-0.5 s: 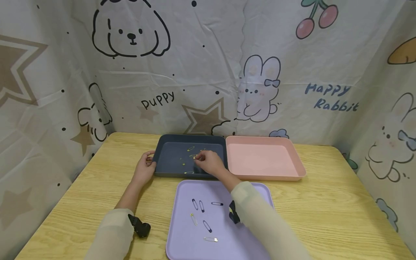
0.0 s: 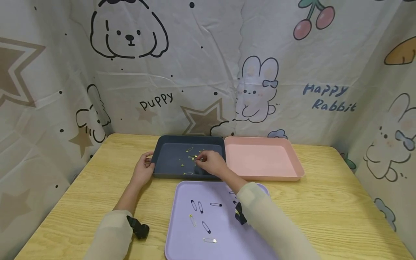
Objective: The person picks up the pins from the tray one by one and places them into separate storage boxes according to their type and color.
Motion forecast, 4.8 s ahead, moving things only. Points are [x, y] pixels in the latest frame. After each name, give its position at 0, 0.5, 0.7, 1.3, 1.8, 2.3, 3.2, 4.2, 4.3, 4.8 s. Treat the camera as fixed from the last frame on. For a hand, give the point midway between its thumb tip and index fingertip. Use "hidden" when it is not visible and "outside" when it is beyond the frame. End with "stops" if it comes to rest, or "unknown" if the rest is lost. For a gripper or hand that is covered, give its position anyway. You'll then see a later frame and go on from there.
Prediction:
gold safety pin: [209, 240] [209, 240] [209, 240] [209, 240] [209, 240] [209, 240] [210, 240] [224, 210] [227, 201] [224, 175]
right hand: [196, 160] [199, 164] [201, 165] [206, 176] [208, 191] [212, 217] [214, 237] [227, 209] [230, 201] [229, 176]

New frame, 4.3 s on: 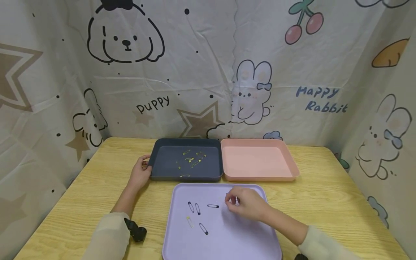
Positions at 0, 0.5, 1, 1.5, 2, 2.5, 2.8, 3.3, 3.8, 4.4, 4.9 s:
gold safety pin: [224, 201] [220, 176] [210, 161] [205, 158] [201, 159] [202, 159] stops
right hand: [226, 201] [225, 177] [215, 163] [209, 160] [205, 160] [206, 159] [206, 158] [207, 158] [205, 166] [201, 190] [195, 218]

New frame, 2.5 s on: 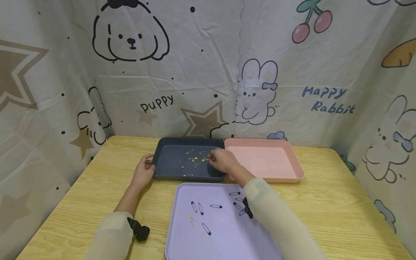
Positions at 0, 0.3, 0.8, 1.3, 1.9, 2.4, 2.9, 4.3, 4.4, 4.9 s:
gold safety pin: [192, 222] [192, 222] [192, 222] [192, 222] [192, 222] [192, 222] [193, 222] [191, 218] [191, 216] [200, 195]
right hand: [209, 159] [209, 157] [211, 158] [208, 166] [204, 190] [198, 218] [195, 226] [195, 216] [196, 214] [204, 196]

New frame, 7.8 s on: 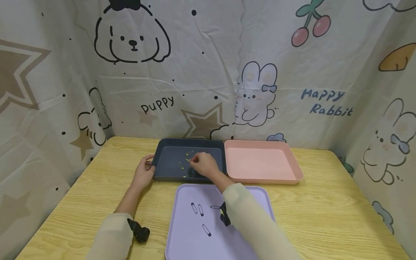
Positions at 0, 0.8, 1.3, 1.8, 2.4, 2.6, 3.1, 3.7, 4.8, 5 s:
left hand: [155, 160] [155, 160] [156, 159] [155, 160] [156, 160] [155, 159] [155, 159] [154, 156] [189, 188] [192, 198]
right hand: [191, 162] [194, 160] [200, 157] [209, 151] [239, 147] [253, 147] [278, 149] [292, 158] stops

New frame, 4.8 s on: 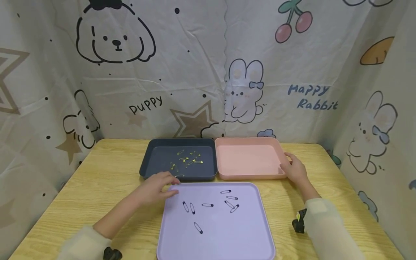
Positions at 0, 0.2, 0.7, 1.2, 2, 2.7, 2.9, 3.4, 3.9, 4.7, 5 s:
black safety pin: [185, 207] [185, 207] [185, 206] [187, 206] [186, 201] [190, 191] [194, 181] [205, 162] [218, 154] [232, 152] [235, 150]
left hand: [179, 187] [182, 197] [184, 201] [185, 201] [181, 199] [185, 190] [189, 180] [200, 164] [212, 156] [226, 155] [228, 154]

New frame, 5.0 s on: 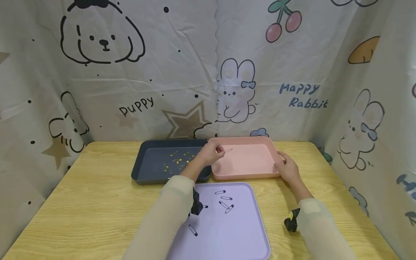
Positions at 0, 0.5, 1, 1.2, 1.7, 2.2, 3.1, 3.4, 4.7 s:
black safety pin: [228, 150] [228, 151] [225, 160] stops
black safety pin: [187, 210] [187, 210] [187, 210] [187, 210] [187, 210] [187, 210] [187, 210] [187, 210] [191, 200]
left hand: [222, 154] [222, 154] [222, 155] [221, 156] [218, 162] [210, 172] [185, 202] [187, 204] [185, 198]

